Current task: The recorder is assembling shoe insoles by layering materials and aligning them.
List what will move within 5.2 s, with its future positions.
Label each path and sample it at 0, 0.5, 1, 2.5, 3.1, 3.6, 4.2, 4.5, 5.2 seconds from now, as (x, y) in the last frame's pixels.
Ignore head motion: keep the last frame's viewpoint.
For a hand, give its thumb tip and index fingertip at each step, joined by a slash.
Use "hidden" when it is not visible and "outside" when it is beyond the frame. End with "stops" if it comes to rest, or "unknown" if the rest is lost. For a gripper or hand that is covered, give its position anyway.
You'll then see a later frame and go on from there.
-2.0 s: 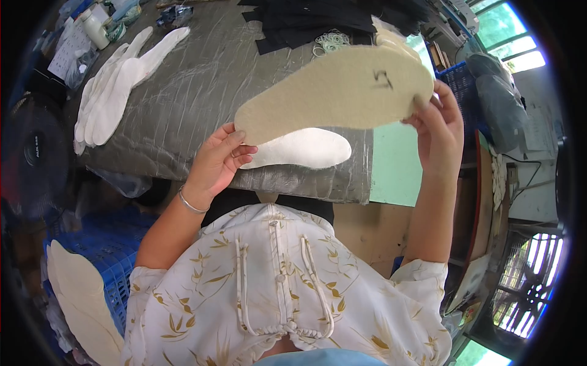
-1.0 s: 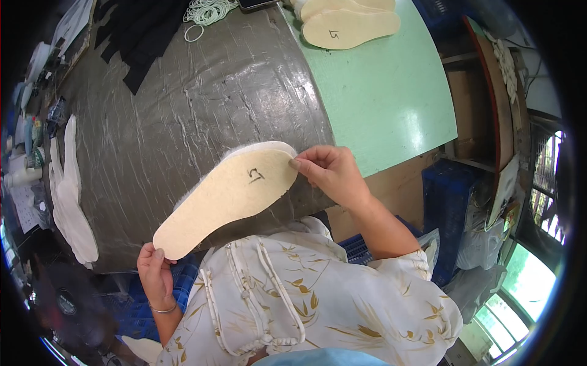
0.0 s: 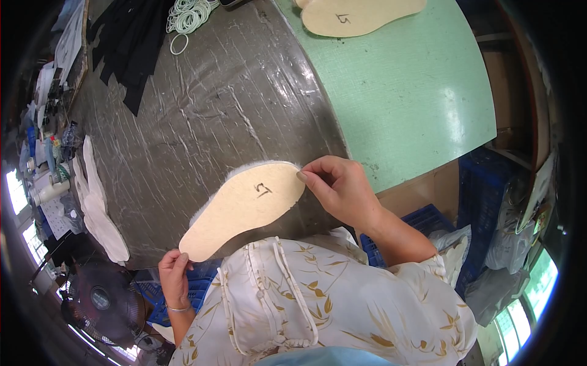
beige insole marked with a number: (242, 203) (246, 203) (250, 212) (253, 208) (254, 205) (254, 204) (252, 202) (248, 201) (233, 194)
left hand: (183, 256)/(185, 253) (191, 253)/(193, 250) (203, 256)/(203, 252) (211, 241)/(212, 238) (212, 238)/(208, 231) (215, 240)/(206, 231) (211, 238)/(205, 230) (213, 245)/(194, 225) (196, 223)/(195, 208)
right hand: (305, 176)/(307, 175) (309, 175)/(311, 173) (327, 172)/(328, 173) (332, 161)/(335, 164) (336, 159)/(340, 162) (335, 159)/(337, 161) (333, 152)/(337, 153) (333, 150)/(338, 153) (332, 153)/(333, 130)

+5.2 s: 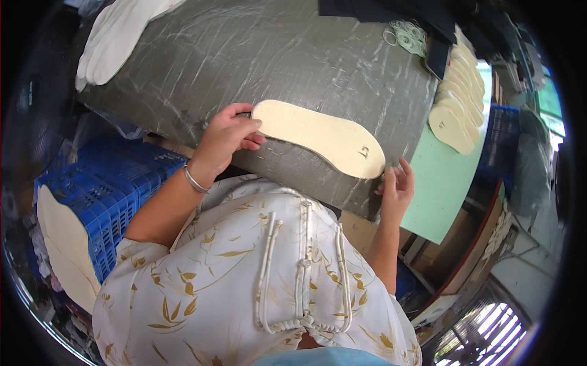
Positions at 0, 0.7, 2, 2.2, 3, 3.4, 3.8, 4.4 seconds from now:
beige insole marked with a number: (319, 135) (335, 114) (342, 110) (343, 110) (324, 104) (322, 103) (316, 101) (363, 115)
white fleece insole: (318, 125) (330, 125) (337, 119) (339, 120) (324, 112) (320, 111) (314, 109) (365, 125)
left hand: (258, 122)/(255, 111) (249, 86)/(243, 74) (325, 114)/(330, 108) (326, 114)/(330, 109) (295, 103)/(301, 91) (284, 97)/(295, 87) (270, 92)/(278, 83) (358, 124)/(371, 104)
right hand: (388, 171)/(395, 161) (390, 153)/(393, 144) (345, 124)/(355, 117) (353, 126)/(360, 120) (359, 125)/(364, 121) (359, 125)/(364, 119) (362, 126)/(368, 120) (377, 137)/(389, 124)

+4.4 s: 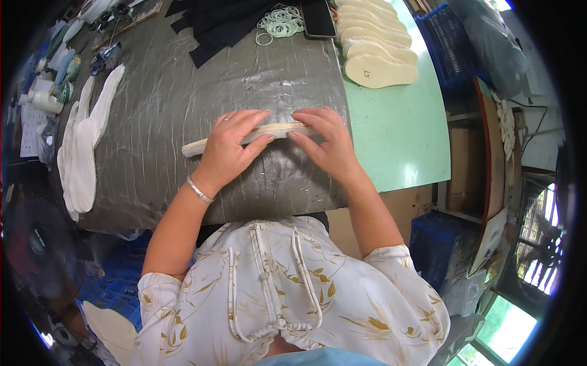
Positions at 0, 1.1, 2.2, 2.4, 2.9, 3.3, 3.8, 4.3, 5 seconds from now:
beige insole marked with a number: (268, 128) (271, 128) (288, 166) (294, 163) (288, 166) (281, 153) (277, 164) (265, 144) (249, 118)
white fleece insole: (273, 135) (272, 141) (280, 206) (288, 201) (284, 201) (271, 195) (275, 196) (274, 200) (237, 151)
left hand: (267, 138)/(267, 115) (257, 137)/(259, 127) (289, 181)/(298, 157) (289, 181)/(300, 156) (285, 180)/(293, 161) (257, 167)/(261, 152) (262, 180)/(263, 162) (261, 174)/(259, 157) (174, 106)/(185, 86)
right hand: (294, 136)/(297, 117) (310, 140)/(318, 122) (315, 170)/(316, 166) (316, 170)/(319, 165) (304, 173)/(308, 163) (303, 173)/(308, 151) (300, 177)/(309, 170) (286, 178)/(288, 163) (271, 115)/(249, 110)

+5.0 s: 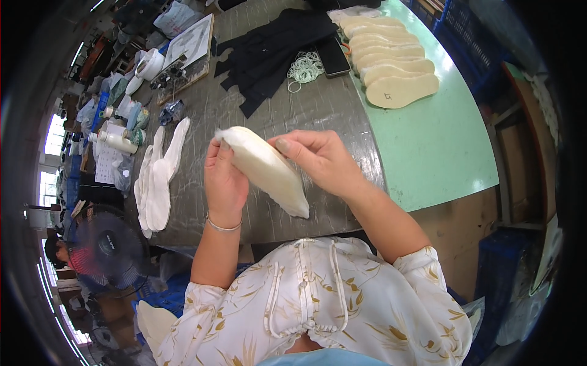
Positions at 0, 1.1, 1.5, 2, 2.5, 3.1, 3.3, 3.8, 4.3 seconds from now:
beige insole marked with a number: (271, 150) (259, 148) (282, 157) (306, 167) (289, 159) (261, 147) (265, 150) (278, 172) (283, 166)
white fleece insole: (266, 174) (258, 160) (277, 148) (305, 153) (299, 149) (268, 149) (267, 163) (278, 185) (283, 187)
left hand: (222, 146)/(228, 133) (195, 151)/(200, 142) (206, 144)/(225, 129) (246, 145)/(259, 141) (258, 151)/(260, 142) (285, 170)/(256, 121) (257, 177)/(266, 139) (268, 191)/(279, 162) (269, 191)/(283, 162)
right hand: (281, 145)/(270, 145) (325, 169)/(321, 163) (350, 159)/(343, 161) (367, 154)/(360, 159) (291, 174)/(288, 155) (265, 142)/(272, 130) (290, 138)/(289, 124) (304, 169)/(297, 161) (305, 176)/(300, 170)

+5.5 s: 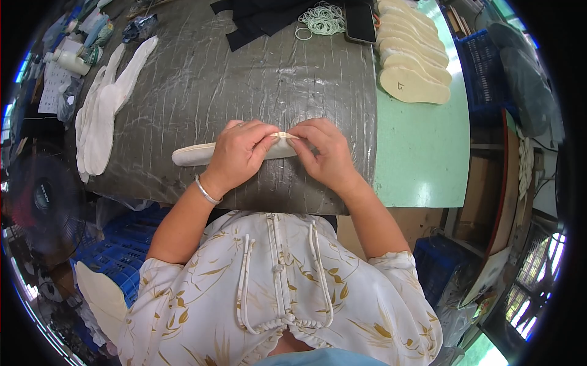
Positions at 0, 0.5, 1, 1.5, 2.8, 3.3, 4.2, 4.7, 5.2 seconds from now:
beige insole marked with a number: (278, 135) (380, 103) (433, 92) (420, 94) stops
white fleece insole: (273, 149) (295, 115) (397, 80) hidden hidden hidden hidden hidden hidden
white fleece insole: (100, 129) (100, 129) (100, 129) (100, 129) (114, 114) (102, 93) (84, 73) (240, 132) (237, 138)
left hand: (275, 139)/(276, 134) (275, 114)/(281, 102) (295, 134)/(293, 112) (172, 141)/(161, 129) (102, 151)/(98, 151) (115, 151)/(110, 146) (126, 120)/(124, 114) (114, 126)/(104, 120) (180, 132)/(181, 130)
right hand: (293, 143)/(294, 135) (339, 133)/(355, 95) (425, 118)/(440, 100) (410, 107)/(419, 97) (110, 156)/(115, 148) (79, 93)/(88, 86) (65, 74)/(63, 72) (325, 141)/(325, 128) (303, 149)/(300, 159)

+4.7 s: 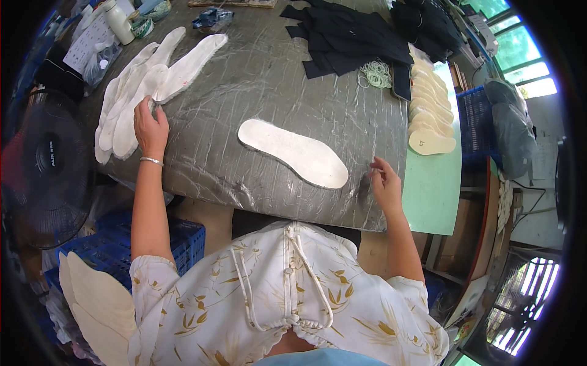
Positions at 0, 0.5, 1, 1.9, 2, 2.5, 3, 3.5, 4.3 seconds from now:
white fleece insole: (295, 153) (297, 157) (323, 182) stops
beige insole marked with a number: hidden hidden (102, 346) (99, 341) (95, 343) hidden (393, 184) (403, 156) (339, 189)
left hand: (159, 108)/(151, 97) (240, 137)/(238, 136) (238, 199)/(229, 190) (125, 347)/(119, 348) (105, 351)/(104, 352) unknown
right hand: (371, 172)/(370, 162) (353, 177)/(348, 185) (390, 178)/(385, 185) (366, 132)/(357, 129) (366, 136)/(358, 133) (346, 159)/(341, 148) (414, 146)/(416, 116) (462, 169)/(457, 156) (370, 205)/(366, 206)

